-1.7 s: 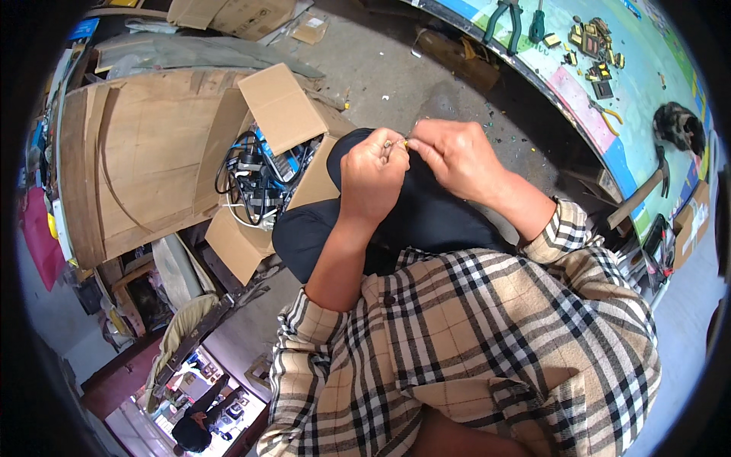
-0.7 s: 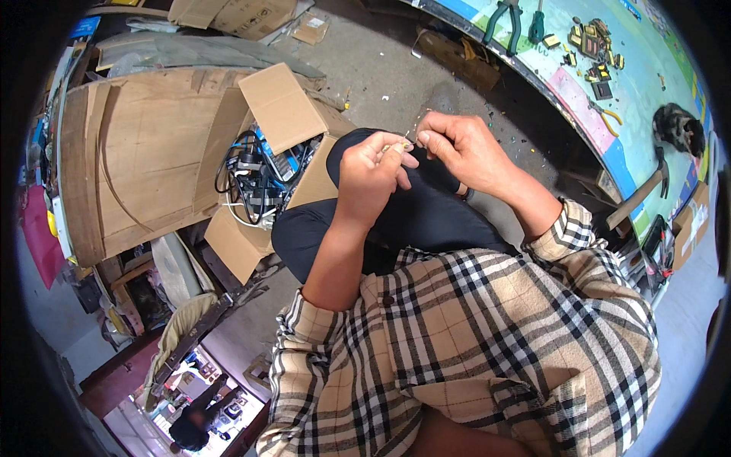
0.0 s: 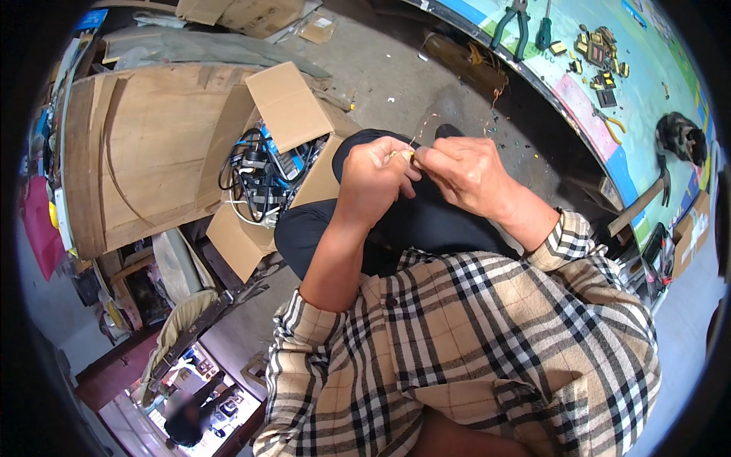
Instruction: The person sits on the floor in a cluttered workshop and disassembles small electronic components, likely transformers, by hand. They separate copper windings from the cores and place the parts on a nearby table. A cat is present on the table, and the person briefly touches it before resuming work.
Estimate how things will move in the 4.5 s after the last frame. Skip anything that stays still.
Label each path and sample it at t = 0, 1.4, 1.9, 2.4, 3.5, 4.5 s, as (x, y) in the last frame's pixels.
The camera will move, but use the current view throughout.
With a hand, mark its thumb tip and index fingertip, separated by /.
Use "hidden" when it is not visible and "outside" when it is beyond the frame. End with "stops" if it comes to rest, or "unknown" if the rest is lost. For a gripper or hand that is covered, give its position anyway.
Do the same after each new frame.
small yellow transformer bobbin: (408, 155) (398, 126) (408, 137) (414, 136) (416, 147) (443, 147)
thin copper wire: (427, 121) (437, 210) (429, 202) (442, 200) (437, 187) (462, 154)
left hand: (407, 151)/(414, 157) (397, 132)/(407, 144) (401, 136)/(409, 146) (410, 138)/(407, 149) (410, 149)/(414, 156) (436, 144)/(440, 155)
right hand: (428, 169)/(435, 165) (442, 135)/(449, 130) (437, 130)/(438, 150) (430, 143)/(433, 162) (422, 134)/(427, 127) (484, 157)/(479, 147)

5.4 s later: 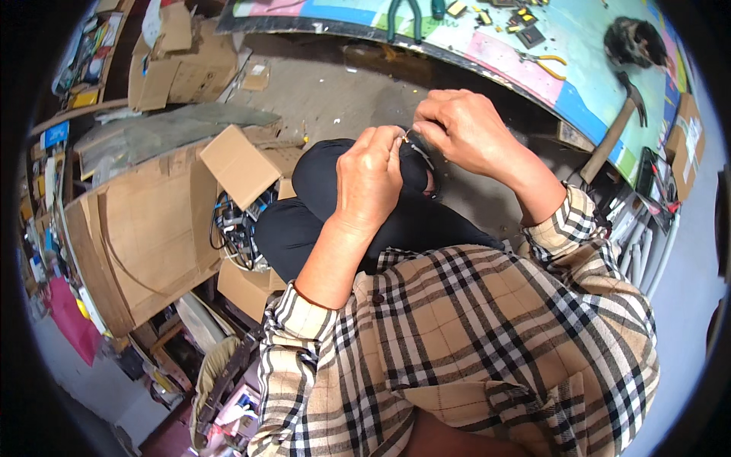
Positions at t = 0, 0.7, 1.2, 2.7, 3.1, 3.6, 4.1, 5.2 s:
small yellow transformer bobbin: (404, 137) hidden hidden (452, 115) (453, 121) (445, 114) stops
thin copper wire: (410, 131) hidden hidden hidden (462, 118) (453, 115) (451, 110) (467, 151)
left hand: (395, 140)/(396, 135) (397, 135)/(397, 137) (379, 140)/(377, 139) (452, 118)/(446, 120) (449, 122)/(447, 125) (442, 114)/(445, 126) (443, 113)/(445, 120) (437, 117)/(436, 111)
right hand: (421, 126)/(428, 123) (424, 135)/(428, 131) (380, 82)/(372, 73) (464, 105)/(467, 105) (477, 108)/(475, 116) (460, 121)/(460, 109) (456, 109)/(459, 119) (450, 118)/(452, 126)

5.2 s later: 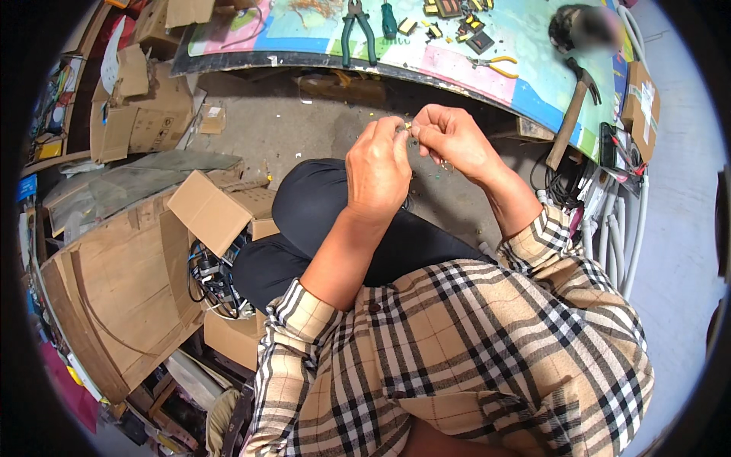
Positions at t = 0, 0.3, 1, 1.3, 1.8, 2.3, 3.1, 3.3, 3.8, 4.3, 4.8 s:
small yellow transformer bobbin: (408, 126) (399, 130) (404, 134) (411, 136) (415, 140) (417, 141) (412, 140) (418, 141) (425, 143) (422, 142) (413, 135)
thin copper wire: (436, 162) (410, 191) (454, 226) (455, 234) (460, 228) (458, 230) (435, 146) (463, 237) (433, 143) (445, 221) (437, 215)
left hand: (401, 132)/(399, 126) (390, 130)/(390, 130) (397, 136)/(400, 139) (404, 141)/(407, 141) (413, 146)/(411, 140) (414, 146)/(412, 144) (411, 146)/(409, 143) (413, 145)/(411, 140) (420, 148)/(418, 140) (419, 150)/(417, 144) (411, 141)/(409, 135)
right hand: (414, 130)/(417, 139) (415, 135)/(416, 135) (421, 126)/(426, 120) (423, 132)/(424, 138) (424, 134)/(434, 138) (432, 127)/(440, 127) (456, 148)/(460, 153) (452, 145)/(452, 149) (435, 135)/(436, 148) (442, 152)/(446, 151) (438, 155)/(443, 150)

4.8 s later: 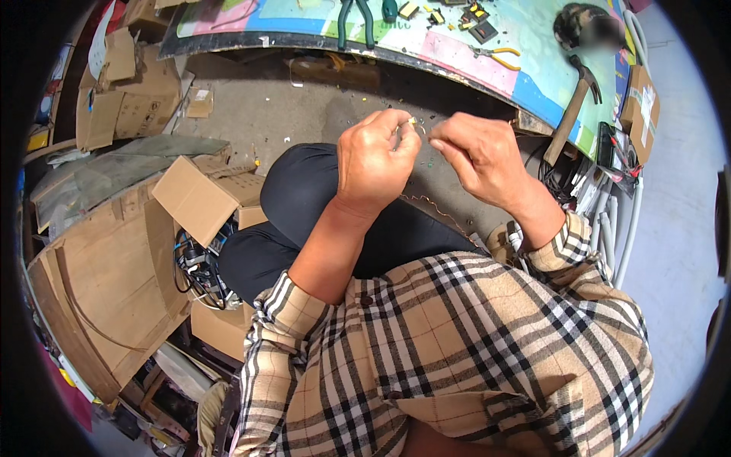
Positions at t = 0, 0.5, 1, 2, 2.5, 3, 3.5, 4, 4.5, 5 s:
thin copper wire: (434, 206) (438, 207) (438, 101) (444, 93) (305, 59) (233, 115) (266, 147) (310, 131) (282, 110) (283, 144)
left hand: (409, 127)/(406, 120) (414, 133)/(411, 128) (417, 133)/(415, 125) (410, 120)/(411, 115) (226, 59)/(242, 43) (145, 75)/(149, 65) (152, 94)/(147, 89) (224, 168)/(198, 152) (201, 151)/(225, 141) (208, 119)/(228, 127)
right hand: (438, 143)/(443, 138) (444, 120)/(449, 115) (457, 95)/(462, 95) (483, 62)/(479, 73) (395, 81)/(392, 81) (325, 165)/(347, 176) (346, 147)/(368, 161) (392, 134)/(415, 144) (370, 100)/(393, 122) (326, 119)/(346, 128)

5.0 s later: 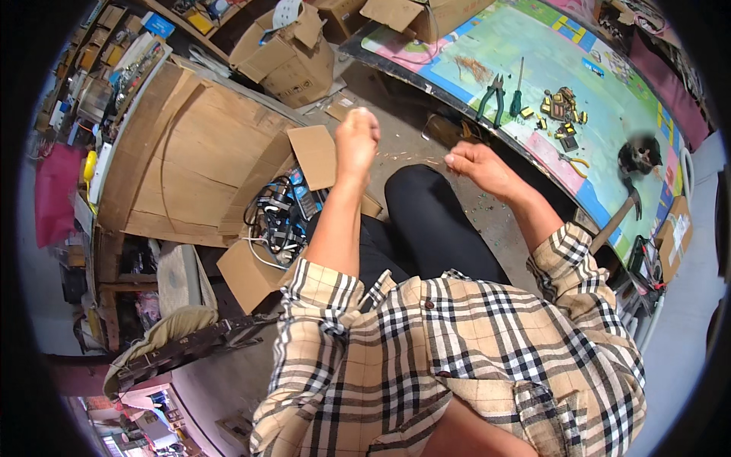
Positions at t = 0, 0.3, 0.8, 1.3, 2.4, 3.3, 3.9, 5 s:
thin copper wire: (409, 159) (446, 157) (412, 159) (370, 163) (498, 137) (533, 118) (527, 105) hidden
left hand: (368, 110)/(377, 125) (434, 180)/(427, 182) (364, 122)/(382, 129) (325, 118)/(333, 127) (490, 126)/(491, 137) (536, 105)/(533, 117) (526, 95)/(527, 105) (517, 145)/(516, 140)
right hand: (447, 158)/(455, 173) (451, 138)/(468, 148) (386, 134)/(393, 148) (383, 166)/(393, 177) (506, 148)/(506, 153) (533, 114)/(541, 117) (533, 93)/(523, 98) (526, 134)/(530, 142)

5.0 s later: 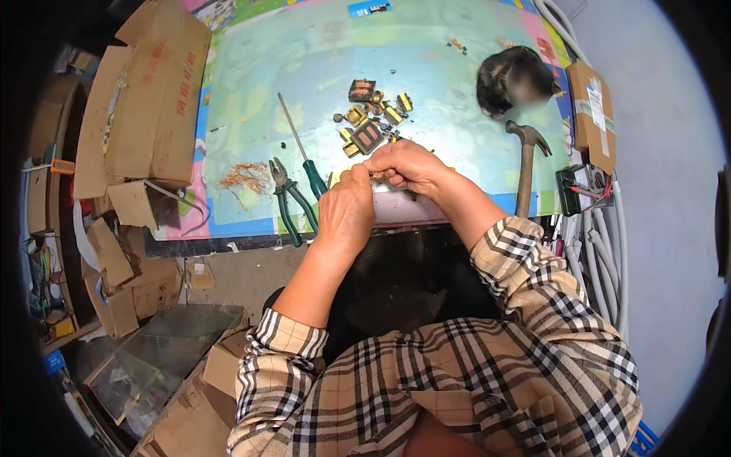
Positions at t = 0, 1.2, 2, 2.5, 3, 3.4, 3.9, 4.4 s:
thin copper wire: hidden hidden hidden (340, 188) (306, 203) (219, 213) (248, 198) (248, 198)
left hand: (364, 184)/(359, 180) (367, 188)/(365, 192) (370, 206)/(365, 206) (306, 168)/(347, 166) (279, 183)/(300, 178) (196, 212)/(205, 202) (199, 190)/(206, 178) (232, 163)/(245, 154)
right hand: (364, 160)/(375, 165) (370, 174)/(376, 185) (373, 181)/(377, 207) (391, 152)/(398, 170) (412, 141)/(418, 158) (421, 138)/(428, 147) (414, 122)/(413, 120) (398, 120)/(398, 109)

